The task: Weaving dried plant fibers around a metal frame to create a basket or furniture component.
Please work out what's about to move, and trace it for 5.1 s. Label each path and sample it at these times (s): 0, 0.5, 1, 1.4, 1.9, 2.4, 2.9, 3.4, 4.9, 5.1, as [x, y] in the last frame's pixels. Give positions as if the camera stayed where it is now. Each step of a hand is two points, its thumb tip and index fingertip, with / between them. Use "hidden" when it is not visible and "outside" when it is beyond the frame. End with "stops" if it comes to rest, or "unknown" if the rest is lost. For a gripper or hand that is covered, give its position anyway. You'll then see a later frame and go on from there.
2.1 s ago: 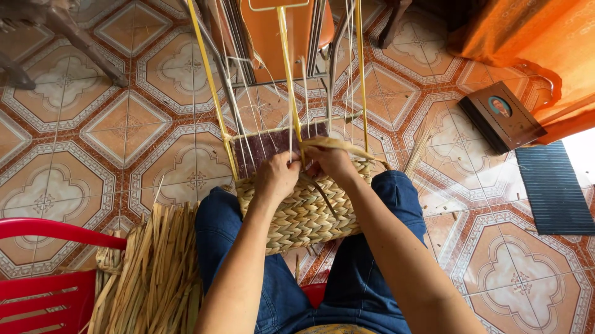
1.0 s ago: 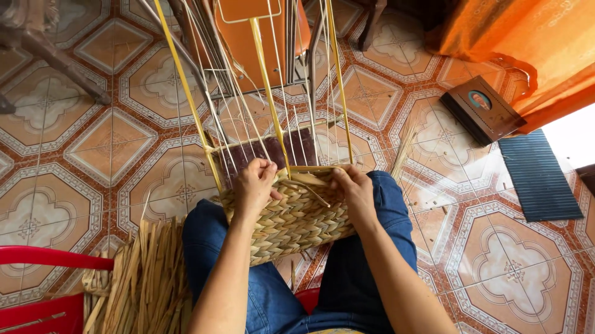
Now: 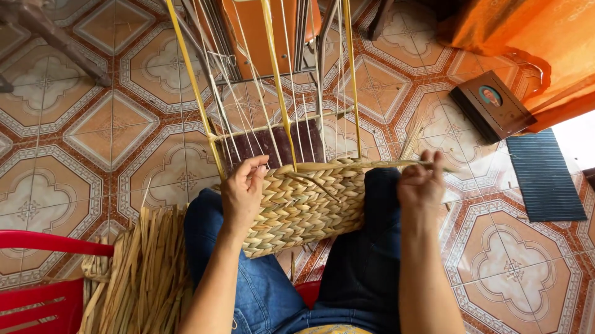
thin dried fiber strand: [367, 165] [361, 166] [372, 166] [374, 175] [380, 176] [370, 177] [365, 177] stops
thick dried fiber strand: hidden hidden hidden hidden hidden hidden hidden hidden [211, 206] [229, 206]
left hand: [265, 167]/[268, 159] [285, 177]/[303, 164] [297, 159]/[299, 156] [297, 156]/[298, 155] [304, 155]/[308, 154] [296, 161]/[292, 140] [147, 230]/[136, 228] [138, 237]/[133, 240] [203, 213]/[202, 203] [228, 213]/[229, 206]
right hand: [435, 158]/[432, 152] [310, 186]/[312, 168] [312, 156]/[306, 144] [316, 159]/[314, 158] [318, 161]/[324, 155] [317, 171]/[313, 157] [318, 172]/[311, 155] [317, 172]/[311, 156] [280, 213]/[274, 182] [267, 213]/[261, 192]

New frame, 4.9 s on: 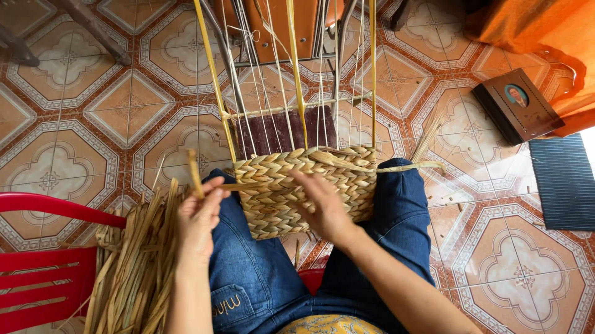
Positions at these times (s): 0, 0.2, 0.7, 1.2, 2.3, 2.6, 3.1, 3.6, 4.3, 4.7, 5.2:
thin dried fiber strand: [377, 170] [377, 170] [377, 170] [378, 168] [396, 173] [400, 172] [373, 171] [349, 171] [359, 173] [415, 177] [360, 132]
thick dried fiber strand: [228, 187] [246, 188] [308, 158] hidden [417, 154] [409, 150] [403, 120] [412, 132] [363, 149] [351, 151] [356, 152]
left hand: [220, 193]/[220, 184] [244, 196]/[245, 189] [173, 228]/[140, 217] [311, 156]/[309, 149] [317, 155]/[315, 142] [317, 140]/[313, 136] [321, 144]/[317, 150] [319, 142]/[320, 142] [320, 147]/[321, 143] [329, 146]/[331, 140] [329, 151]/[325, 151]
right hand: [295, 198]/[291, 167] [282, 197]/[278, 177] [455, 124]/[445, 119] unknown

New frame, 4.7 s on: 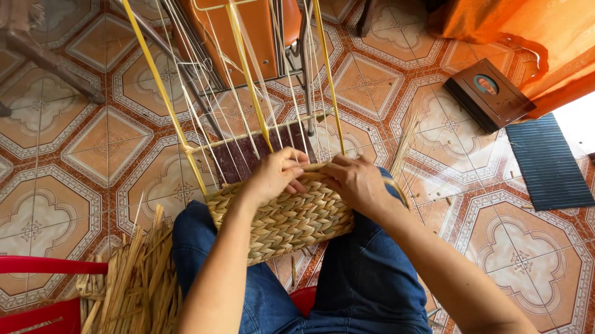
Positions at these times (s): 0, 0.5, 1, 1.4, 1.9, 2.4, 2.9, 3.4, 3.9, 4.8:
thin dried fiber strand: [389, 181] [329, 143] [368, 123] [360, 132] [346, 162] [365, 164] [365, 164] [365, 164] [352, 181] [349, 132]
thick dried fiber strand: [316, 167] [318, 170] [321, 175] [321, 175] [321, 175] [346, 159] [342, 116] [366, 124] [341, 160] hidden
left hand: [299, 161]/[301, 154] [301, 165]/[297, 165] [307, 157]/[306, 158] [318, 164]/[317, 160] [296, 161]/[287, 151] [317, 161]/[317, 161] [315, 159]/[311, 156] [314, 156]/[315, 159] [315, 151]/[319, 154] [325, 156]/[320, 161]
right hand: [322, 181]/[323, 172] [314, 167]/[313, 153] [355, 149]/[344, 151] [324, 163]/[324, 153] [365, 154]/[370, 152] [359, 156]/[364, 151] [327, 152]/[324, 143] [365, 139]/[359, 143] [357, 161]/[366, 157] [338, 154]/[342, 148]

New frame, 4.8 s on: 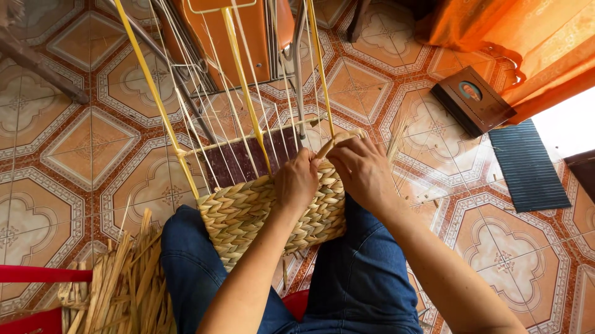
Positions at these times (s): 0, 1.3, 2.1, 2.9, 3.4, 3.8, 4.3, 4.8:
thin dried fiber strand: [342, 136] [343, 164] [353, 168] [353, 168] [353, 168] [350, 167] [346, 166] [342, 165]
thick dried fiber strand: hidden hidden [349, 152] [337, 120] [335, 112] [347, 139] [424, 121] [304, 98]
left hand: [317, 159]/[312, 164] [313, 153]/[313, 152] [334, 161]/[328, 161] [338, 172]/[330, 173] [329, 163]/[322, 168] [324, 157]/[320, 163] [348, 166]/[341, 148] [331, 150]/[333, 151]
right hand: [331, 158]/[334, 152] [353, 160]/[355, 156] [359, 155]/[372, 148] [339, 149]/[341, 136] [343, 134]/[333, 126] [345, 139]/[340, 138] [402, 134]/[400, 124] [350, 166]/[348, 160]

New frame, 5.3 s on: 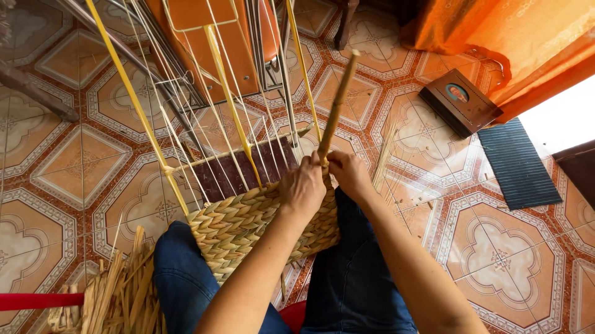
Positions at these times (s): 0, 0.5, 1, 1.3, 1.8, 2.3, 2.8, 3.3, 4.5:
thin dried fiber strand: [319, 172] [306, 172] [291, 172] [296, 224] [315, 251] [315, 251] [315, 251] [286, 219] [161, 171]
thick dried fiber strand: [337, 107] [398, 139] [380, 165] [384, 181] [311, 122] [283, 138] [250, 190] [222, 197] [294, 185]
left hand: [316, 161]/[311, 157] [313, 153]/[310, 154] [306, 211]/[311, 209] [278, 249]/[286, 260] [305, 171]/[306, 164] [307, 171]/[304, 160] [308, 203]/[313, 183] [284, 172]/[288, 167] [289, 194]/[274, 169]
right hand: [326, 165]/[324, 158] [325, 169]/[319, 157] [323, 171]/[322, 152] [328, 169]/[321, 153] [317, 159]/[318, 154] [313, 162]/[312, 160] [318, 153]/[317, 151] [304, 164]/[303, 159] [300, 162]/[304, 157]

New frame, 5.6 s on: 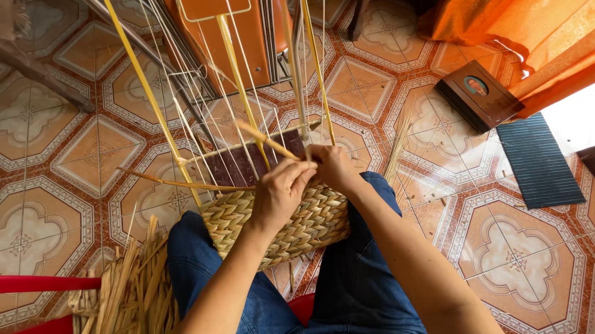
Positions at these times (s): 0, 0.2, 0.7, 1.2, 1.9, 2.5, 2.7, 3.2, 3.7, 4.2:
thin dried fiber strand: [191, 185] [191, 185] [195, 226] [274, 176] [246, 89] [189, 163] stops
thick dried fiber strand: [270, 142] [246, 168] [289, 175] hidden hidden [271, 199] [282, 185] [275, 160] [268, 136] [246, 193]
left hand: [310, 169]/[307, 164] [279, 174]/[269, 162] [279, 194]/[268, 184] [263, 187]/[263, 185] [282, 149]/[286, 155] [260, 193]/[251, 191] [285, 201]/[264, 171] [279, 169]/[267, 160] [289, 172]/[287, 172] [236, 202]/[228, 200]
right hand: [306, 162]/[304, 159] [301, 166]/[298, 160] [302, 156]/[301, 150] [295, 175]/[288, 162] [296, 160]/[296, 158] [290, 160]/[291, 158] [293, 158]/[293, 152] [282, 173]/[281, 164] [289, 163]/[288, 160] [279, 168]/[285, 166]

